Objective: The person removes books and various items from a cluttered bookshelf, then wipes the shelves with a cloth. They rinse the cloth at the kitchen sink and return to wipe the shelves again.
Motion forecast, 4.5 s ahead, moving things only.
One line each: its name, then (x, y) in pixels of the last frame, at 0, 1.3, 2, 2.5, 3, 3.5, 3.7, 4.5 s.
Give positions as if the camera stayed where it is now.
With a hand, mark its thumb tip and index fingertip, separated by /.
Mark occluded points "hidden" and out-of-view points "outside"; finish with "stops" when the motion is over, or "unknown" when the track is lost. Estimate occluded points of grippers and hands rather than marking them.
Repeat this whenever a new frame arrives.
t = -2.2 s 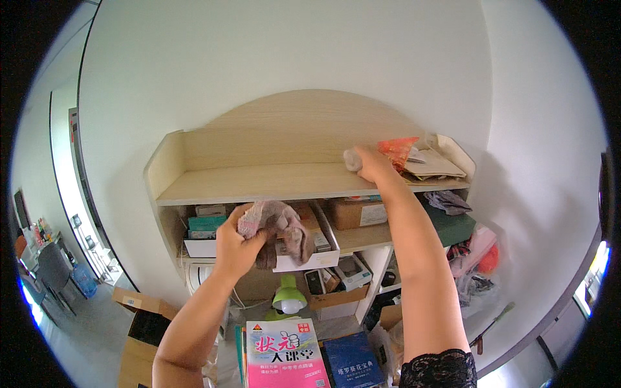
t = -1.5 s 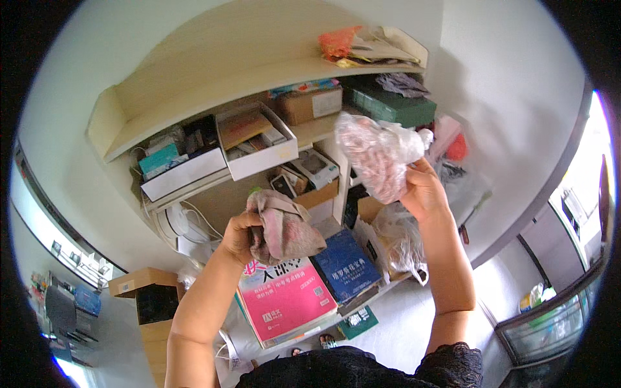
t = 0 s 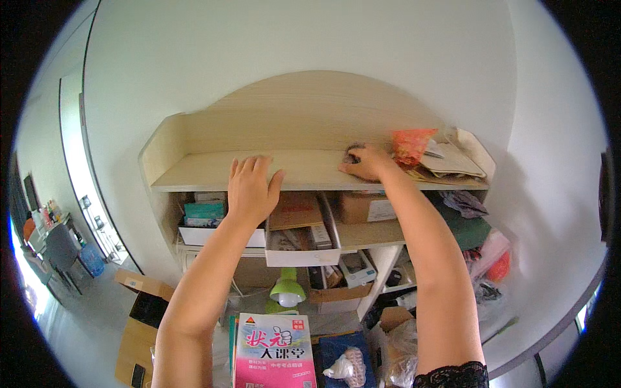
pinkish-grey cleaning cloth: (353, 155) (233, 154) (175, 172) (331, 170) (348, 317) (467, 321) (476, 304) (468, 136)
left hand: (280, 175)/(270, 158) (203, 210)/(195, 182) (160, 209)/(142, 180) (177, 224)/(162, 192) (340, 309)/(337, 271) (471, 310)/(463, 300) (474, 293)/(466, 280) (413, 179)/(405, 159)
right hand: (353, 163)/(351, 152) (222, 156)/(221, 147) (192, 173)/(172, 170) (349, 178)/(334, 164) (360, 319)/(359, 292) (483, 312)/(466, 297) (483, 300)/(474, 282) (473, 139)/(461, 131)

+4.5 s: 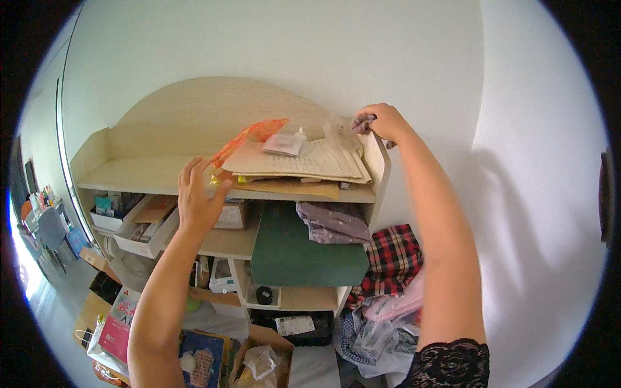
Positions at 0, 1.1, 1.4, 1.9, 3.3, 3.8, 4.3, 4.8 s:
pinkish-grey cleaning cloth: (367, 124) (343, 87) (248, 72) (322, 113) (307, 86) (351, 177) (341, 214) (340, 208)
stack of papers topped with an orange bag and small packet: (294, 161) (294, 161) (294, 161) (294, 161) (294, 161) (277, 163) (289, 163) (275, 169)
left hand: (223, 183)/(206, 160) (240, 182)/(211, 147) (248, 185)/(216, 147) (246, 184)/(212, 146) (245, 186)/(222, 153) (238, 150)/(234, 158) (247, 156)/(245, 162) (237, 159)/(239, 166)
right hand: (374, 127)/(356, 118) (342, 79)/(337, 76) (256, 69)/(250, 62) (326, 104)/(323, 109) (314, 75)/(312, 71) (364, 139)/(346, 145) (351, 181)/(347, 176) (358, 167)/(342, 175)

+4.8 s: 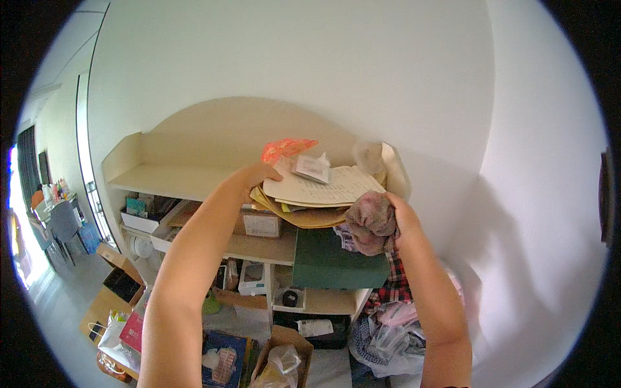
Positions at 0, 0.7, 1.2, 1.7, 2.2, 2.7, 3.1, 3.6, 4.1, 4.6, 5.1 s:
pinkish-grey cleaning cloth: (371, 222) (369, 260) (329, 350) outside outside outside (318, 379) (335, 363) (368, 178) (371, 184) (358, 366)
stack of papers topped with an orange bag and small packet: (315, 186) (299, 225) (259, 318) (266, 365) (253, 353) stops
small black strap: hidden hidden (342, 170) (342, 170) (342, 170) (342, 170) (342, 170) (342, 170) (345, 172) (329, 162) (332, 345)
clear plastic bag with pale yellow contents: (370, 160) (370, 160) (370, 160) (370, 160) (370, 160) (370, 160) (370, 160) (370, 160) (361, 151) (349, 148) (354, 327)
left hand: (282, 175)/(281, 181) (253, 224)/(257, 219) (208, 323)/(213, 308) (238, 376)/(238, 364) (218, 357)/(212, 349) (219, 369)/(198, 347) (230, 350)/(215, 334) (348, 193)/(350, 185) (340, 185)/(342, 183) (317, 174)/(322, 167) (327, 358)/(329, 350)
right hand: (387, 188)/(373, 194) (374, 229)/(371, 215) (333, 332)/(337, 306) (305, 383)/(305, 367) (288, 379)/(289, 362) (299, 379)/(306, 361) (315, 367)/(314, 360) (337, 350)/(335, 341) (371, 159)/(376, 146) (368, 162)/(369, 155) (367, 351)/(369, 337)

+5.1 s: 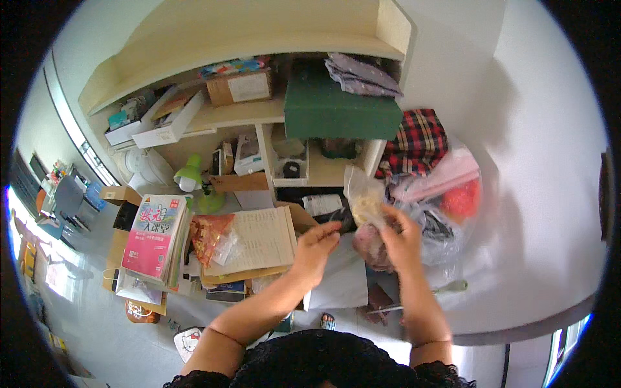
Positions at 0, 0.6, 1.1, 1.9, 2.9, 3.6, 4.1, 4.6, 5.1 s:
pinkish-grey cleaning cloth: (373, 246) (347, 300) (349, 274) (355, 37) (360, 39) (358, 18) (388, 44) (380, 47) (385, 38)
small black strap: (341, 219) (323, 279) hidden hidden hidden hidden hidden hidden hidden
clear plastic bag with pale yellow contents: (365, 201) (343, 268) hidden hidden hidden hidden hidden hidden (346, 273)
left hand: (336, 235)/(338, 226) (328, 292)/(323, 278) (339, 276)/(338, 258) (278, 54)/(267, 44) (279, 55)/(265, 48) stops
right hand: (382, 227)/(383, 208) (353, 285)/(351, 278) (361, 255)/(356, 249) (360, 41)/(350, 37) (372, 41)/(362, 38) (374, 25)/(364, 22) (371, 37)/(379, 41) (374, 43)/(379, 41) (393, 44)/(385, 32)

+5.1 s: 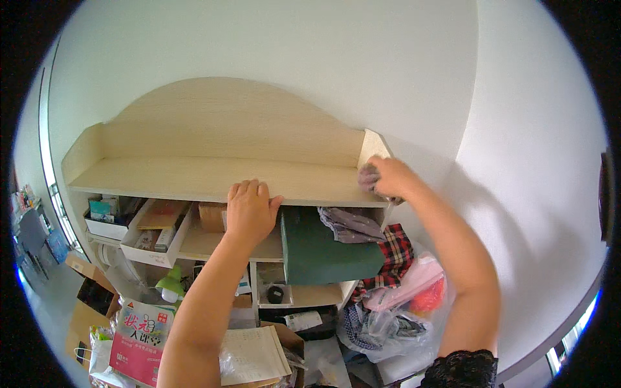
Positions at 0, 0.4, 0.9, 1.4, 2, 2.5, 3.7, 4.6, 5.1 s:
pinkish-grey cleaning cloth: (373, 179) (340, 162) (299, 163) (339, 164) (348, 185) (277, 167) (394, 376) hidden hidden
left hand: (280, 198)/(266, 190) (277, 197)/(264, 187) (279, 199)/(266, 187) (275, 199)/(262, 188) (275, 195)/(262, 188) (197, 176)/(206, 164) (385, 360)/(397, 354) unknown
right hand: (380, 187)/(372, 171) (351, 156)/(345, 139) (298, 170)/(295, 159) (340, 167)/(332, 161) (362, 189)/(351, 180) (288, 178)/(274, 163) (412, 369)/(396, 360) unknown

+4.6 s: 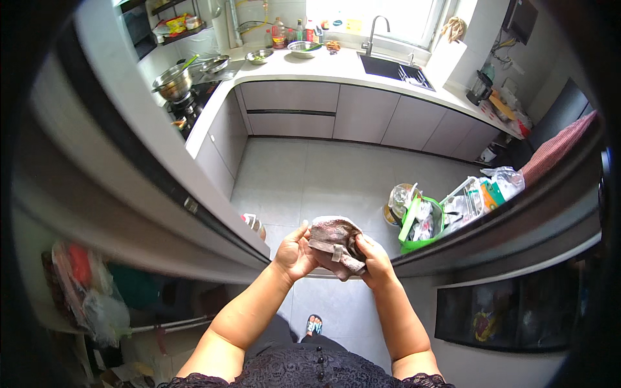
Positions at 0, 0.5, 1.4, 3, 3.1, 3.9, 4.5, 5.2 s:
pinkish-grey cleaning cloth: (336, 245) (379, 113) (386, 61) (388, 81) (388, 81) (382, 83) (381, 83) (376, 81)
left hand: (305, 220)/(332, 225) (367, 96)/(379, 101) (367, 54)/(368, 49) (379, 76)/(382, 86) (379, 76)/(384, 86) (380, 84)/(381, 85) (374, 79)/(373, 86) (375, 83)/(374, 85)
right hand: (357, 235)/(343, 232) (393, 112)/(383, 111) (389, 59)/(389, 59) (387, 80)/(386, 79) (387, 80)/(386, 79) (383, 79)/(383, 85) (387, 82)/(389, 82) (382, 79)/(381, 83)

